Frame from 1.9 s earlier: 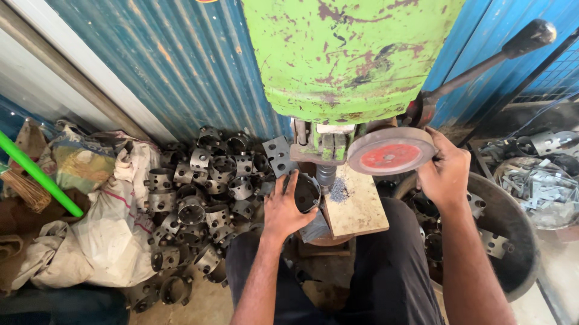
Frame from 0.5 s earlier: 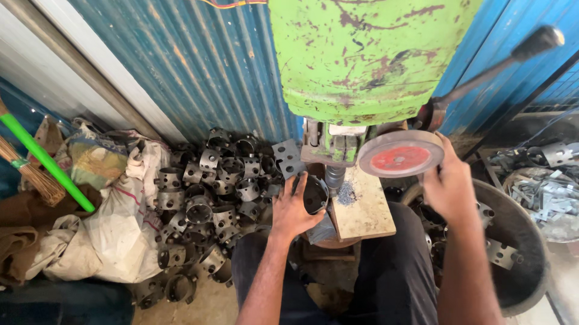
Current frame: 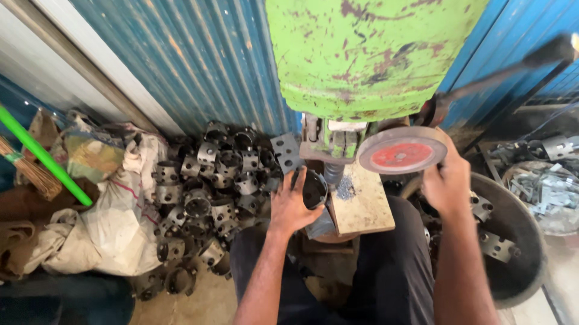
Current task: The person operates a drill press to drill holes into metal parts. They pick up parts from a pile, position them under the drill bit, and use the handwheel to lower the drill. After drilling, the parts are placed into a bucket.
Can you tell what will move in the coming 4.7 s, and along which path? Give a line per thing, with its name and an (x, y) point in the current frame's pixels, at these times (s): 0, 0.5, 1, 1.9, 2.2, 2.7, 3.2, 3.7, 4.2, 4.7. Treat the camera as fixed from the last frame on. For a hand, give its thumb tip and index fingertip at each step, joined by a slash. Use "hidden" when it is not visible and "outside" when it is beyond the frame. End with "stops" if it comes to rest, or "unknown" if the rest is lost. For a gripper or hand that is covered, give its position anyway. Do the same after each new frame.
perforated steel ring with studs: (310, 190) (266, 188) hidden hidden hidden hidden hidden hidden hidden hidden
perforated steel ring with studs: hidden hidden hidden (444, 227) (449, 227) (388, 225) (309, 222) (306, 204) (310, 204) (313, 194)
drill press feed lever with black grips: (436, 107) (442, 107) (436, 112) (433, 114) (421, 115) (434, 112) (437, 110) (440, 113) stops
left hand: (321, 210)/(303, 167) (267, 182)/(239, 161) (398, 240)/(388, 202) (480, 232)/(437, 179) (467, 236)/(429, 187) (479, 245)/(438, 189) (496, 241)/(445, 186) (500, 246)/(445, 186) (458, 266)/(444, 218) (323, 212)/(306, 172)
right hand: (428, 150)/(427, 129) (498, 157)/(487, 150) (452, 186)/(456, 176) (410, 224)/(455, 216) (423, 215)/(454, 224) (456, 217)/(452, 208) (326, 216)/(333, 211) (321, 199)/(335, 192) (498, 146)/(434, 146) (442, 148)/(432, 136)

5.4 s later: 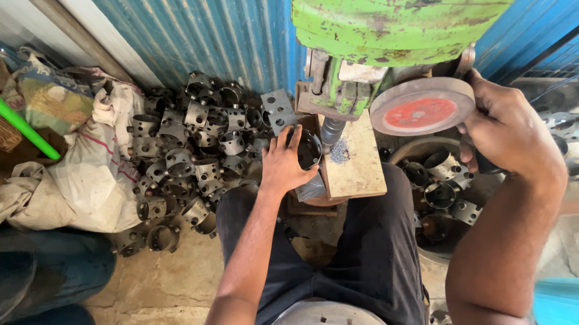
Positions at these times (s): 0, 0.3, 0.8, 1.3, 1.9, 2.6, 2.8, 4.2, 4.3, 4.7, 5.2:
drill press feed lever with black grips: (464, 63) (464, 64) (462, 67) (463, 66) (456, 63) (454, 63) (454, 64) (451, 62) (452, 62) (449, 64) (459, 59)
left hand: (314, 169)/(298, 126) (314, 169)/(297, 125) (314, 169)/(298, 125) (314, 168)/(297, 124) (313, 167)/(296, 123) (313, 167)/(296, 123) (313, 167)/(296, 123) (313, 168)/(297, 123) (313, 168)/(297, 124) (312, 168)/(297, 124) (312, 172)/(277, 140)
right hand: (468, 115)/(450, 106) (467, 118)/(444, 96) (444, 116)/(432, 110) (445, 116)/(432, 112) (441, 111)/(427, 102) (436, 115)/(431, 98) (437, 115)/(431, 93) (436, 113)/(426, 107) (438, 118)/(436, 93) (430, 113)/(423, 97) (465, 96)/(447, 89)

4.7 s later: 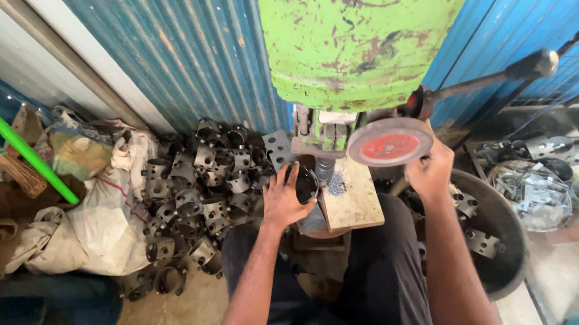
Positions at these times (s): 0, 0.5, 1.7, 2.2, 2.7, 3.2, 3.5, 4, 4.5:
left hand: (312, 201)/(295, 161) (311, 205)/(278, 177) (312, 204)/(292, 161) (312, 203)/(293, 160) unknown
right hand: (413, 146)/(405, 132) (437, 130)/(422, 124) (440, 149)/(421, 140) (418, 141)/(406, 128) (419, 140)/(410, 129) (419, 141)/(410, 123) (419, 142)/(416, 110) (418, 141)/(414, 115) (419, 141)/(408, 126)

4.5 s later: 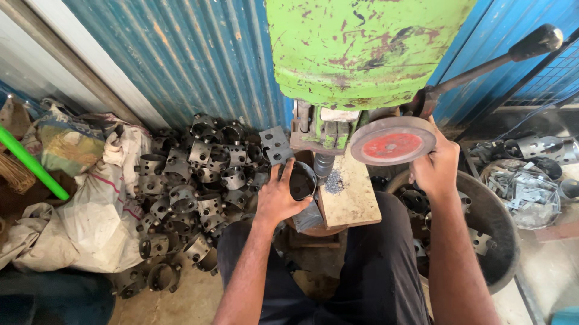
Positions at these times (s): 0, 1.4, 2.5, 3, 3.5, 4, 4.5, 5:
right hand: (417, 140)/(407, 126) (429, 140)/(419, 140) (418, 140)/(409, 124) (419, 142)/(410, 131) (417, 142)/(414, 130) (417, 141)/(412, 130) (427, 149)/(416, 126) (418, 140)/(410, 128)

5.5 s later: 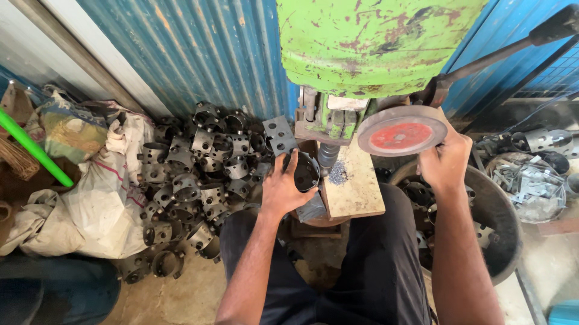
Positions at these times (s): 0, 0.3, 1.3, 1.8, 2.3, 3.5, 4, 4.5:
right hand: (423, 127)/(415, 118) (422, 129)/(414, 115) (422, 129)/(414, 113) (453, 126)/(450, 139) (449, 123)/(440, 132) (433, 129)/(428, 112) (427, 133)/(418, 119) (427, 133)/(419, 115)

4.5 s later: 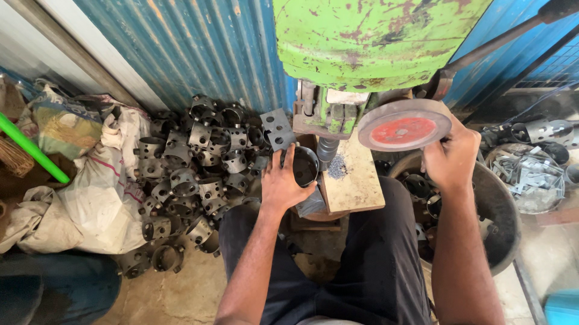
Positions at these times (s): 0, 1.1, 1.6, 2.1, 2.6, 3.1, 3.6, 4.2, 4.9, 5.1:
right hand: (428, 126)/(420, 108) (421, 137)/(415, 128) (440, 135)/(431, 94) (426, 126)/(417, 108) (426, 126)/(417, 109) (427, 126)/(418, 113) (427, 125)/(418, 111) (430, 126)/(421, 112) (428, 123)/(418, 112) (429, 124)/(419, 116)

